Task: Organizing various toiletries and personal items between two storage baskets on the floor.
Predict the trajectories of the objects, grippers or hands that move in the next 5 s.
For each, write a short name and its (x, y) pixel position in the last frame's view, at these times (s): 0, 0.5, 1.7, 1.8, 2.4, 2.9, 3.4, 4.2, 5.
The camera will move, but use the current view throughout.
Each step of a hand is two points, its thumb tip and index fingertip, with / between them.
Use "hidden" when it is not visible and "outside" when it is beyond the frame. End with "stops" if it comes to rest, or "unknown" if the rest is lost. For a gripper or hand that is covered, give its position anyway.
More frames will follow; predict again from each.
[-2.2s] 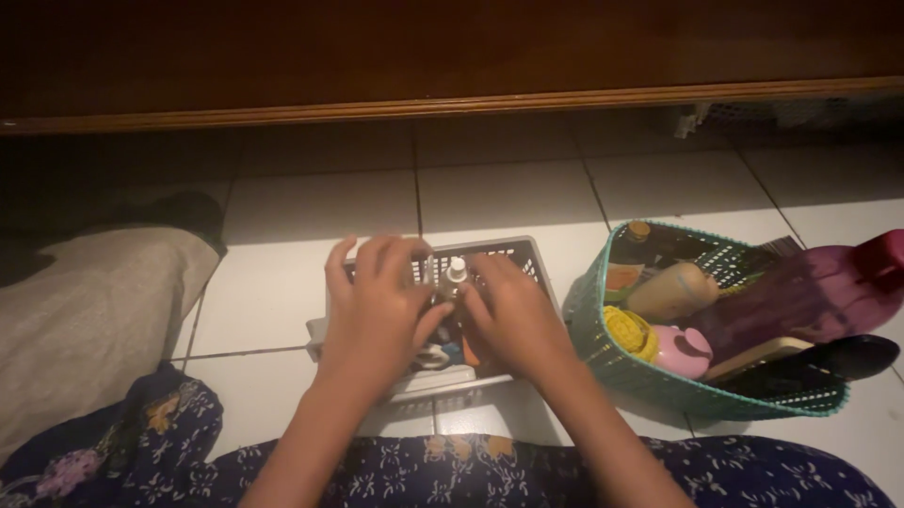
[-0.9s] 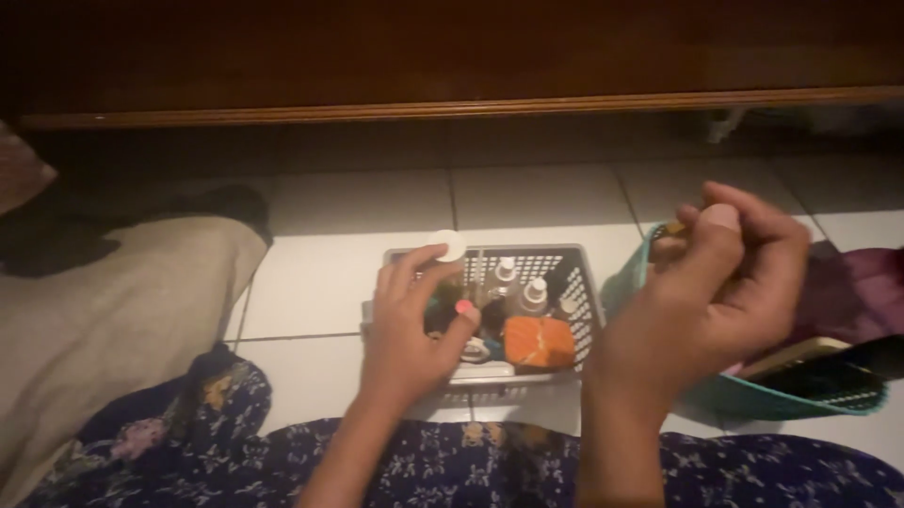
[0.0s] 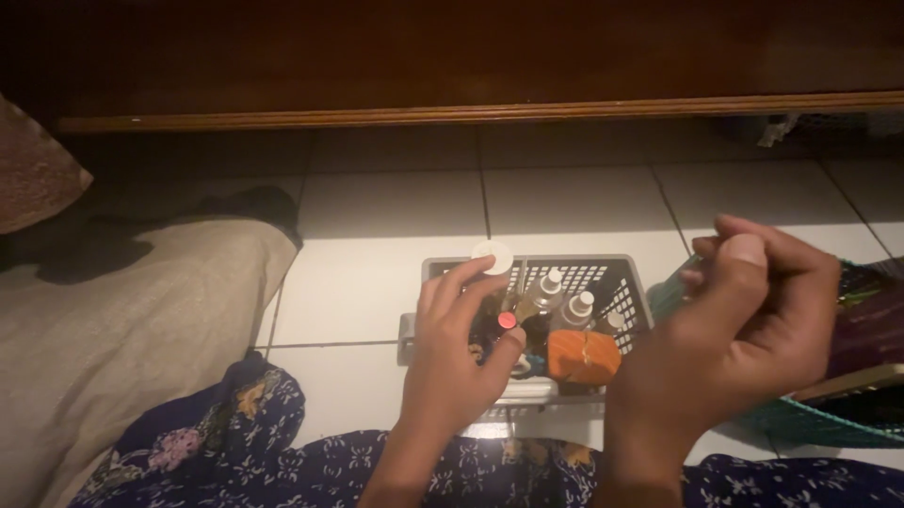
gray plastic basket: (534, 333) (534, 333) (534, 333) (534, 333) (534, 333) (534, 333) (534, 333) (556, 354) (556, 353)
dark bottle with gold cap: (727, 268) (727, 268) (727, 268) (727, 268) (727, 268) (727, 268) (727, 268) hidden (697, 249)
left hand: (516, 334)/(504, 285) (518, 338)/(506, 287) (508, 323)/(481, 267) (509, 323)/(482, 265) (518, 317)/(477, 253) (517, 321)/(473, 251) (526, 328)/(493, 245) (536, 336)/(498, 250) (529, 330)/(496, 251)
right hand: (757, 243)/(728, 235) (724, 207)/(695, 219) (630, 242)/(617, 245) (616, 257)/(609, 256) (574, 320)/(583, 288) (593, 310)/(592, 292) (589, 320)/(609, 270) (755, 300)/(748, 234) (747, 247)/(735, 203)

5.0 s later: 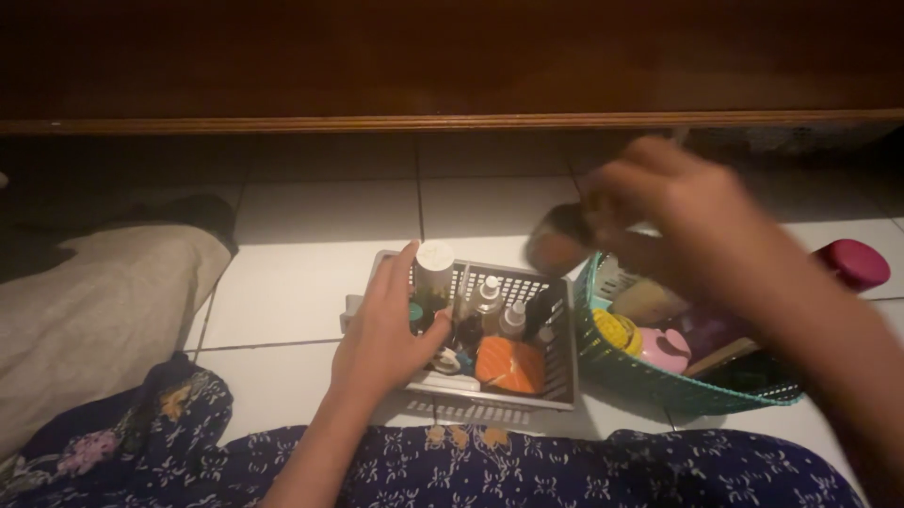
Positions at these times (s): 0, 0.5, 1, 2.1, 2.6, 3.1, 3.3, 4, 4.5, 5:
dark bottle with gold cap: (568, 234) (511, 290) (506, 290) (519, 283) stops
black remote control: (787, 353) (787, 353) (787, 353) (787, 353) (787, 353) (797, 261) (625, 291) (570, 222) (517, 223) (505, 230)
left hand: (444, 314)/(414, 244) (448, 315)/(411, 243) (456, 322)/(413, 237) (421, 307)/(401, 243) (421, 307)/(400, 244) (423, 310)/(399, 243) (423, 310)/(402, 245) (379, 285)/(378, 242) (388, 286)/(379, 245) (409, 287)/(387, 249)
right hand: (603, 231)/(593, 196) (527, 277)/(526, 270) (514, 283)/(504, 254) (676, 339)/(635, 313) (826, 350)/(822, 301) (868, 268)/(848, 232) (659, 272)/(644, 245) (614, 194)/(616, 163) (549, 178)/(536, 153) (535, 180)/(519, 160)

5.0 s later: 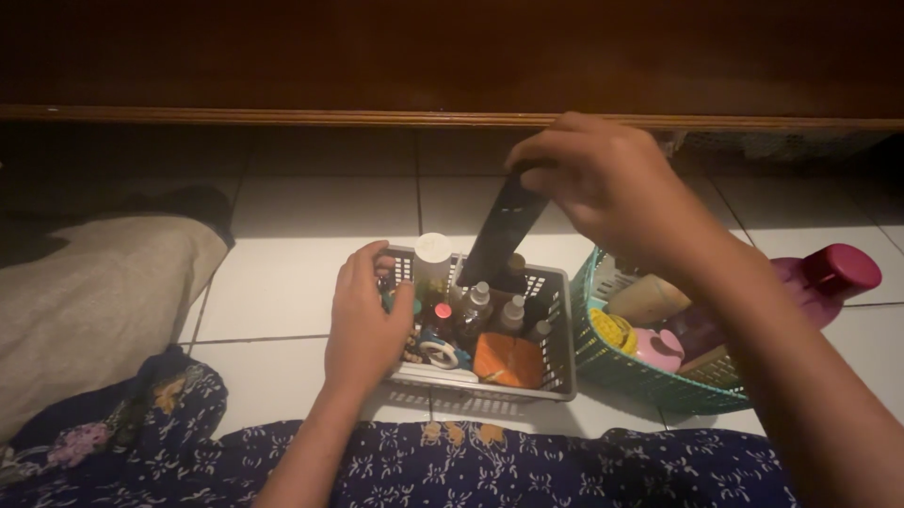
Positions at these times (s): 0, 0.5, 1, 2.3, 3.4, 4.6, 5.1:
gray plastic basket: (468, 325) (468, 325) (468, 325) (468, 325) (468, 325) (440, 369) (444, 367)
black remote control: (503, 230) (498, 236) (477, 264) (457, 303) stops
left hand: (404, 285)/(383, 247) (406, 286)/(384, 247) (445, 295)/(387, 244) (451, 313)/(407, 250) (458, 341)/(387, 272) (366, 334)/(373, 302) (373, 329)/(377, 313)
right hand: (533, 181)/(518, 161) (517, 202)/(509, 174) (492, 241)/(492, 223) (524, 272)/(521, 237) (508, 294)/(512, 277) (560, 313)/(559, 312) (530, 336)/(531, 314)

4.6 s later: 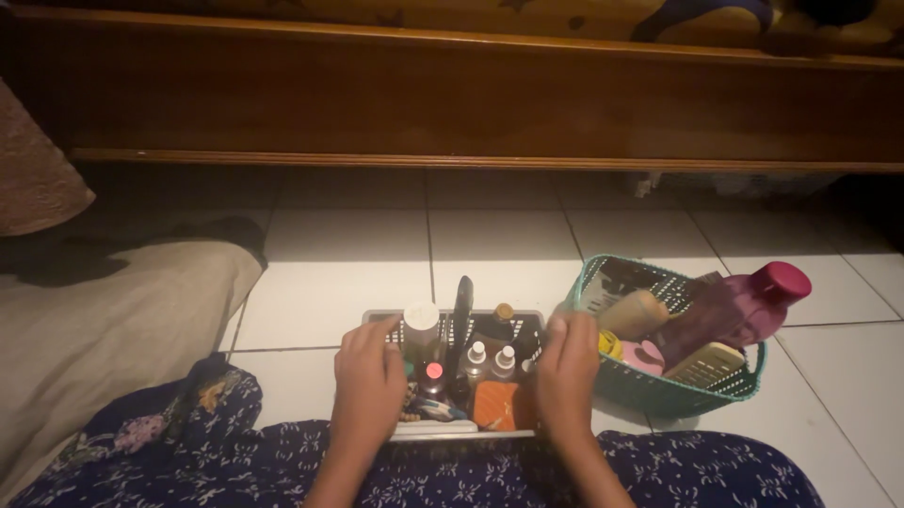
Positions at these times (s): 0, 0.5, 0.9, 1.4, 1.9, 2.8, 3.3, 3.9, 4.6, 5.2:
flat cream-colored case: (708, 364) (708, 364) (708, 364) (708, 364) (720, 372) (722, 335) (378, 326) (390, 327) (408, 316) (408, 316)
large magenta water bottle: (732, 313) (732, 313) (732, 313) (732, 313) (732, 313) (732, 313) (732, 313) (732, 313) (732, 313) (770, 331)
left hand: (391, 346)/(397, 319) (397, 341)/(401, 328) (400, 343)/(401, 327) (402, 348)/(399, 325) (403, 339)/(400, 317) (380, 324)/(385, 307) (349, 319)/(363, 301) (356, 320)/(374, 308) (408, 355)/(405, 339) (580, 337)/(570, 338)
right hand: (555, 329)/(555, 328) (531, 349)/(531, 330) (526, 349)/(532, 323) (575, 343)/(583, 322) (747, 380)/(770, 364) (757, 337)/(778, 335) (398, 316)/(372, 293) (399, 321)/(395, 312) (584, 414)/(574, 382) (728, 334)/(837, 305)

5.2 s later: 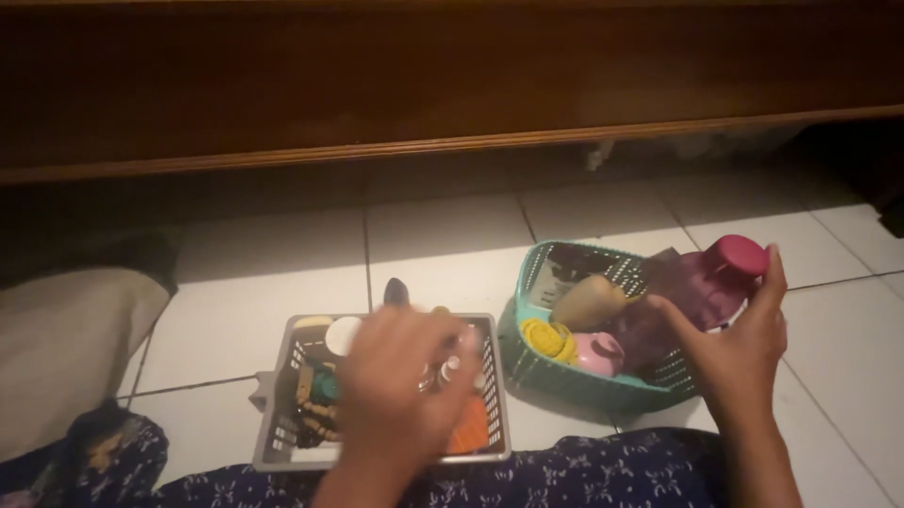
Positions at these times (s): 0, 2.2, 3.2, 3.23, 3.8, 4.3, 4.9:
large magenta water bottle: (699, 296) (879, 309) stops
green-handled utility knife: hidden (678, 270) (681, 284) (678, 281) (651, 267) (681, 266) (681, 266)
round pink container: (597, 353) (597, 353) (597, 353) (597, 353) (597, 353) (631, 340) (626, 347)
yellow crocheted band: (548, 340) (548, 340) (548, 340) (548, 340) (548, 340) (571, 354) (585, 311)
beige bottle: (588, 303) (576, 309) (573, 299) (574, 300) (569, 296) (569, 296) hidden
left hand: (470, 335)/(459, 338) (568, 319)/(569, 298) (564, 357)/(564, 319) (560, 360)/(563, 321) (561, 366)/(588, 320) (551, 360)/(583, 322) (576, 323)/(570, 304)
right hand: (661, 302)/(771, 258) (828, 288)/(837, 248) (690, 280)/(684, 272) (691, 275)/(683, 266) (644, 273)/(638, 248) (631, 330)/(647, 345) (643, 333)/(641, 318)

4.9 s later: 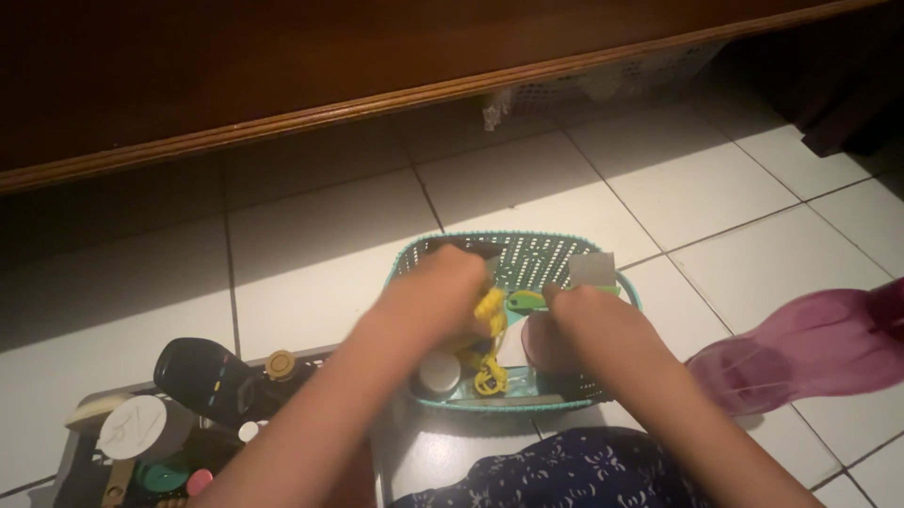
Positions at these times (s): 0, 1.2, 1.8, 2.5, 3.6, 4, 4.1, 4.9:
round pink container: (547, 343) hidden hidden (591, 368) stops
yellow crocheted band: (490, 313) (489, 295) (516, 302) (577, 328) (541, 326) (546, 312) (546, 309) (529, 278)
left hand: (478, 331)/(473, 306) (503, 320)/(477, 297) (497, 319)/(492, 273) (478, 260)/(476, 267) (533, 293)/(554, 264) (539, 274)/(525, 275) (540, 273)/(523, 283) (519, 274)/(516, 257)
right hand: (560, 328)/(560, 308) (485, 321)/(486, 293) (516, 302)/(513, 270) (482, 310)/(464, 239) (565, 268)/(531, 272) (557, 277)/(546, 258) (552, 278)/(550, 254) (535, 271)/(521, 250)

